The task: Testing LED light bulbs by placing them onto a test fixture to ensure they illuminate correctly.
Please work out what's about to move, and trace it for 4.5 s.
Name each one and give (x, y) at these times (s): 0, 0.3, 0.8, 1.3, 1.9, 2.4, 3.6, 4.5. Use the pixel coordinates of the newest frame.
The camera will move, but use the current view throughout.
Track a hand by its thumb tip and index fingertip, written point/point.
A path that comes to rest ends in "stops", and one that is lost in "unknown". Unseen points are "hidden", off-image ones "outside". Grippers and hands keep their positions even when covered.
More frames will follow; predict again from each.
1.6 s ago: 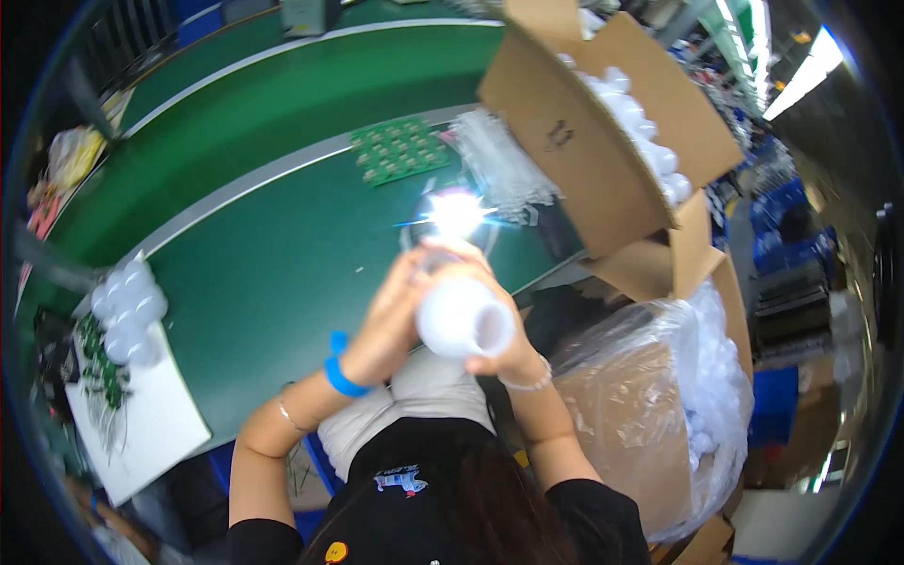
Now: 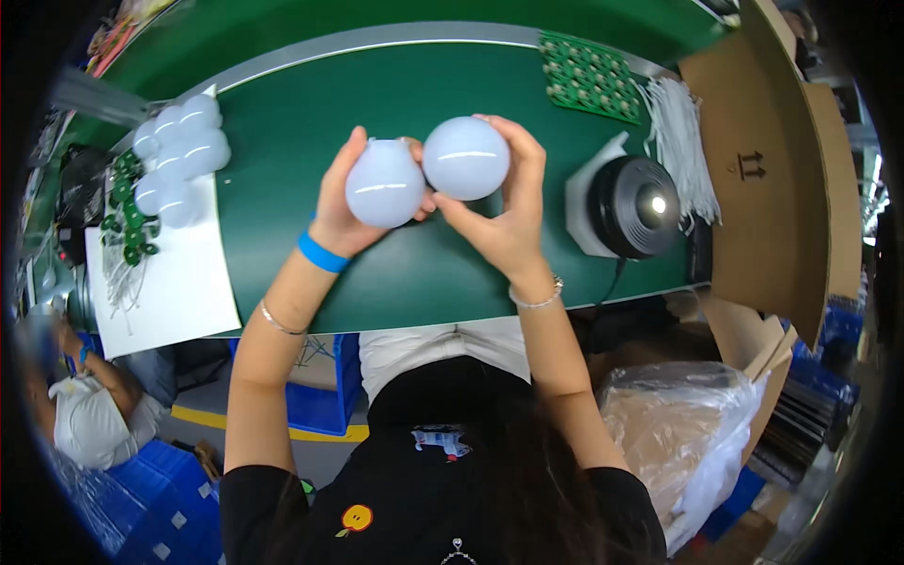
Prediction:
white globe bulb: (466, 157) (720, 226) (676, 204) (684, 192) (682, 198) (685, 210) (686, 186) (683, 190)
white globe bulb: (384, 185) (371, 155) (377, 162) (371, 160) (378, 164) (384, 163) (389, 163) hidden
left hand: (357, 126)/(422, 151) (331, 117)/(388, 123) (346, 120)/(394, 129) (342, 120)/(388, 126) (347, 123)/(393, 131) (353, 122)/(400, 131) (360, 123)/(408, 128) unknown
right hand: (441, 202)/(509, 120) (698, 232)/(762, 227) (639, 227)/(698, 186) (649, 206)/(705, 170) (648, 209)/(714, 179) (655, 231)/(715, 197) (649, 197)/(716, 171) (648, 208)/(716, 185)

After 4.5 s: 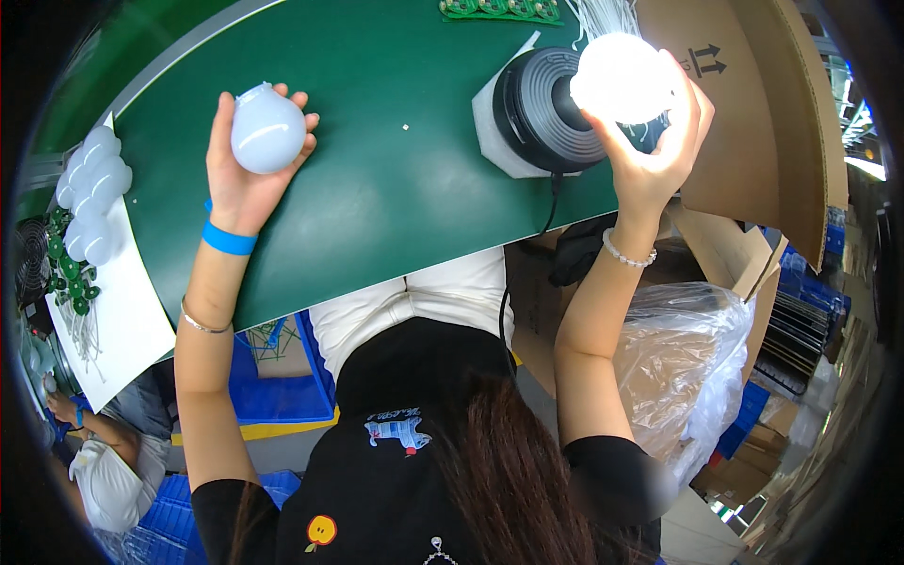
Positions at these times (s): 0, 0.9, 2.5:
right hand: (581, 108)/(663, 68) (605, 120)/(664, 64) (580, 99)/(654, 49)

